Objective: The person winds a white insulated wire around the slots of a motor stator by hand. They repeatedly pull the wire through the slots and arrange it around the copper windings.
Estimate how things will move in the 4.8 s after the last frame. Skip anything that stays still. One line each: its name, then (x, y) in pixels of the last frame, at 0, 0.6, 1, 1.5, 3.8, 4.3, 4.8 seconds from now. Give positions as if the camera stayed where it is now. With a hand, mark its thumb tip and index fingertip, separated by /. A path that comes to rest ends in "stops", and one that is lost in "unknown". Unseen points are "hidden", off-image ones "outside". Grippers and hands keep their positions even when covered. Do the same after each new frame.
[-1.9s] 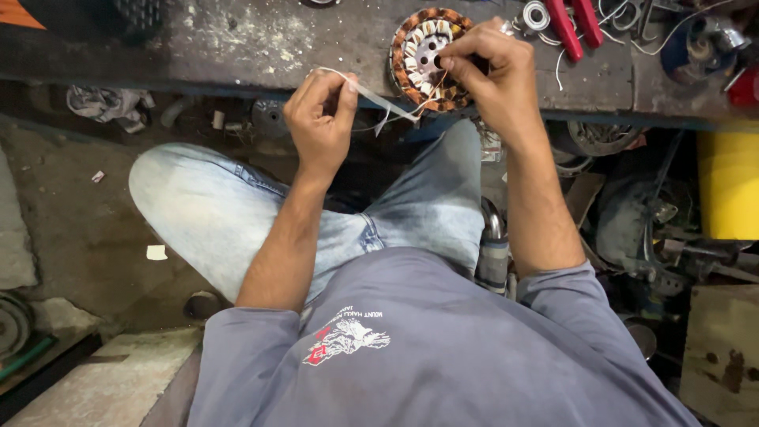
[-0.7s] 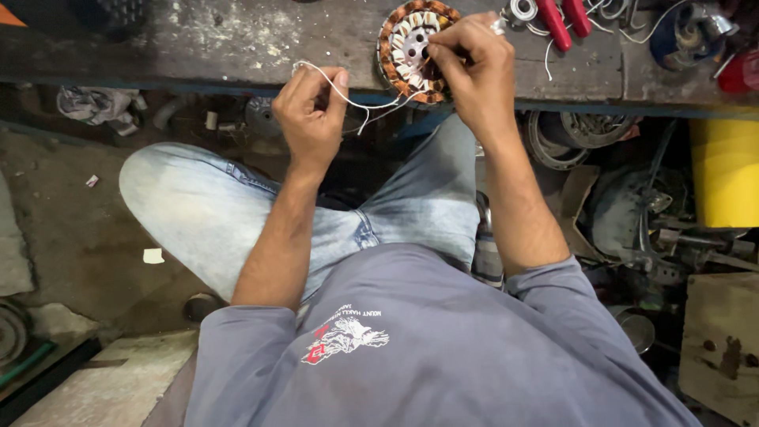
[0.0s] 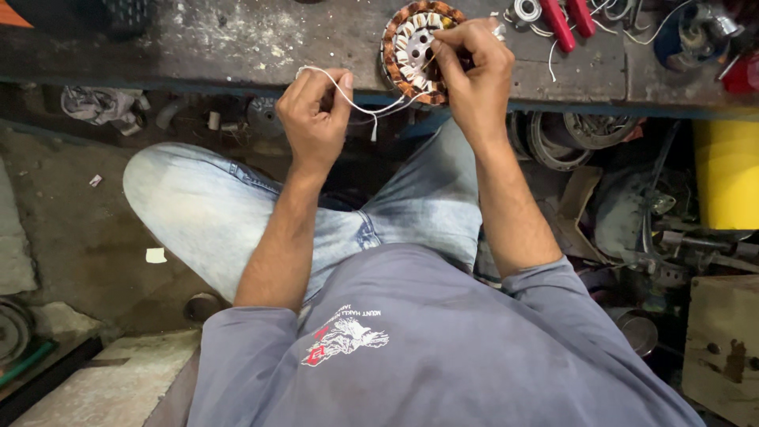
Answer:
white insulated wire: (362, 109) (363, 103) (353, 98) (330, 117) (497, 126) (493, 138) (447, 132)
left hand: (348, 73)/(343, 76) (347, 74)/(338, 63) (370, 84)/(360, 73) (265, 51)/(252, 54) unknown
right hand: (435, 42)/(440, 37) (427, 69)/(430, 60) (435, 100)/(443, 69) (435, 121)/(436, 121) (572, 148)/(578, 160) (558, 173)/(571, 186) (515, 150)/(527, 150)

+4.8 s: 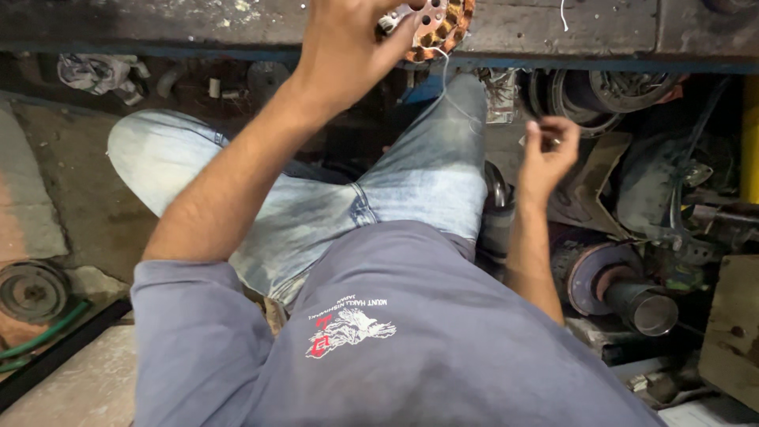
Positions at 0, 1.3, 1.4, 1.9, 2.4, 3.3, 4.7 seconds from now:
white insulated wire: (457, 104) (442, 125) (437, 124) (442, 110) (435, 140) (415, 118) (408, 132)
motor stator with copper windings: (426, 17) (428, 17) (427, 19) (425, 21) (421, 31) stops
left hand: (411, 23)/(413, 3) (405, 81)/(414, 34) (407, 79)/(414, 37) (409, 75)/(416, 36) (449, 194)/(451, 169) (351, 94)/(359, 110) (383, 145)/(348, 111)
right hand: (531, 124)/(545, 123) (460, 186)/(465, 195) (463, 166)/(462, 182) (480, 146)/(465, 156) (468, 212)/(462, 199) (494, 152)/(500, 156) (499, 114)/(496, 110)

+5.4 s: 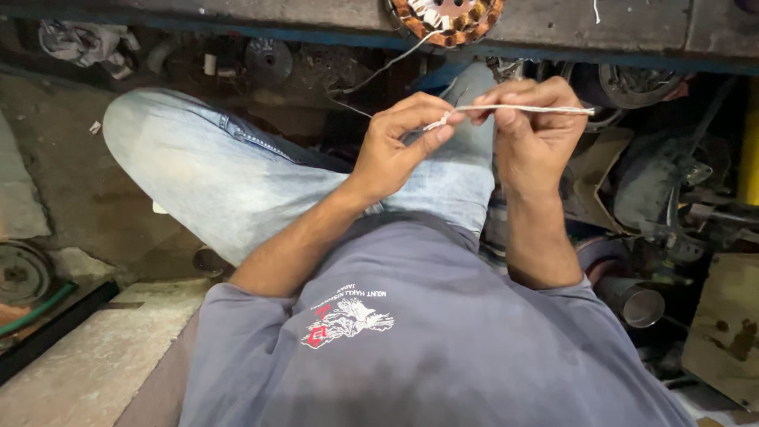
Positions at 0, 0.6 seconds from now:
white insulated wire: (465, 109) (490, 118)
left hand: (450, 131)/(458, 116) (439, 149)/(446, 106)
right hand: (505, 112)/(513, 102) (547, 69)/(561, 61)

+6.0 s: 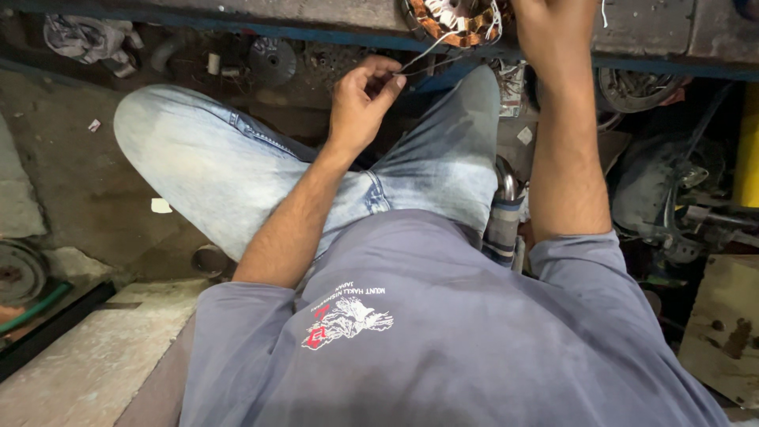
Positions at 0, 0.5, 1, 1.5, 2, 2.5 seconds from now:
white insulated wire: (427, 50) (428, 50) (417, 50) (420, 53) (419, 74) (425, 52)
left hand: (402, 79)/(398, 68) (408, 88)/(403, 75) (415, 95)/(411, 77) (413, 86)/(408, 74) (408, 83)/(406, 74) (402, 98)/(416, 91)

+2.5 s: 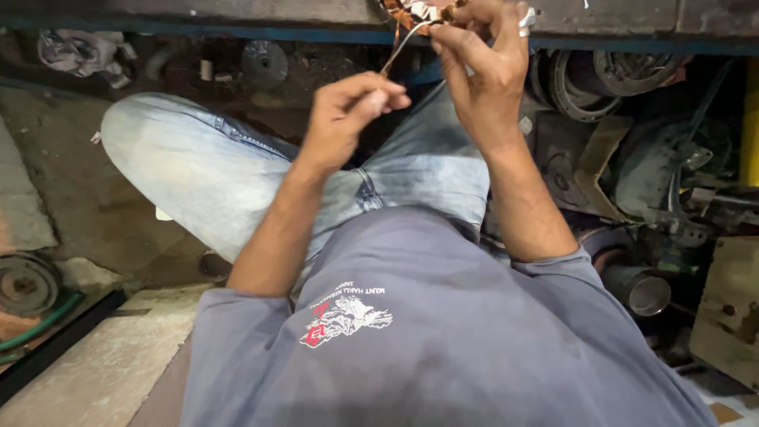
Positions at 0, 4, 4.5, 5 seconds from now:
white insulated wire: (398, 50) (493, 125) (455, 67) (440, 86)
motor stator with copper windings: (425, 9) (450, 26) (452, 24) (443, 20)
left hand: (379, 97)/(394, 89) (425, 39)/(416, 25) (425, 39)/(437, 14) (424, 31)/(432, 19)
right hand: (433, 41)/(436, 27) (526, 175)/(536, 173) (432, 99)/(448, 70) (436, 134)/(440, 144)

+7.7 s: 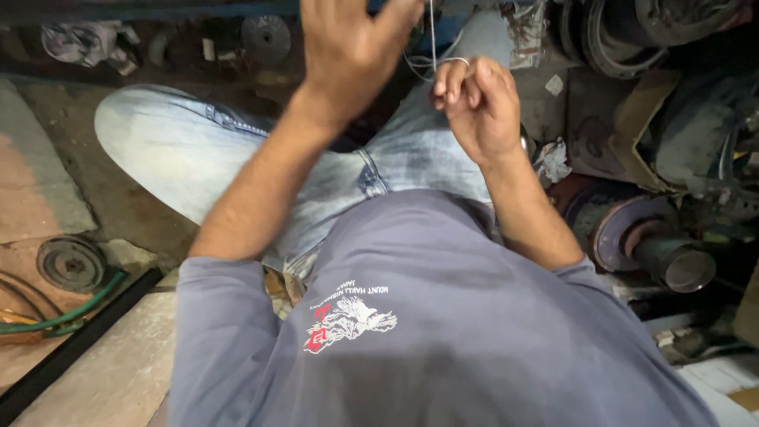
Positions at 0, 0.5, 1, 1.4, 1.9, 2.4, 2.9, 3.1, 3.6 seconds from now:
white insulated wire: (434, 57) (467, 104) (467, 111) (485, 96) (413, 133) (395, 77) (345, 97) (380, 32) (447, 62)
left hand: (425, 22)/(425, 1) (446, 125)/(447, 101) (426, 110)/(427, 48) (349, 63)/(353, 81) (434, 124)/(398, 74) (349, 64)/(341, 85) (352, 82)/(316, 69) (439, 138)/(420, 120) (408, 90)/(388, 62)
right hand: (489, 68)/(479, 99) (542, 98)/(548, 101) (564, 108)/(557, 114) (674, 46)/(658, 76) (455, 128)/(467, 133) (505, 109)/(497, 105) (501, 109)/(479, 104) (462, 115)/(448, 109) outside/(503, 5)

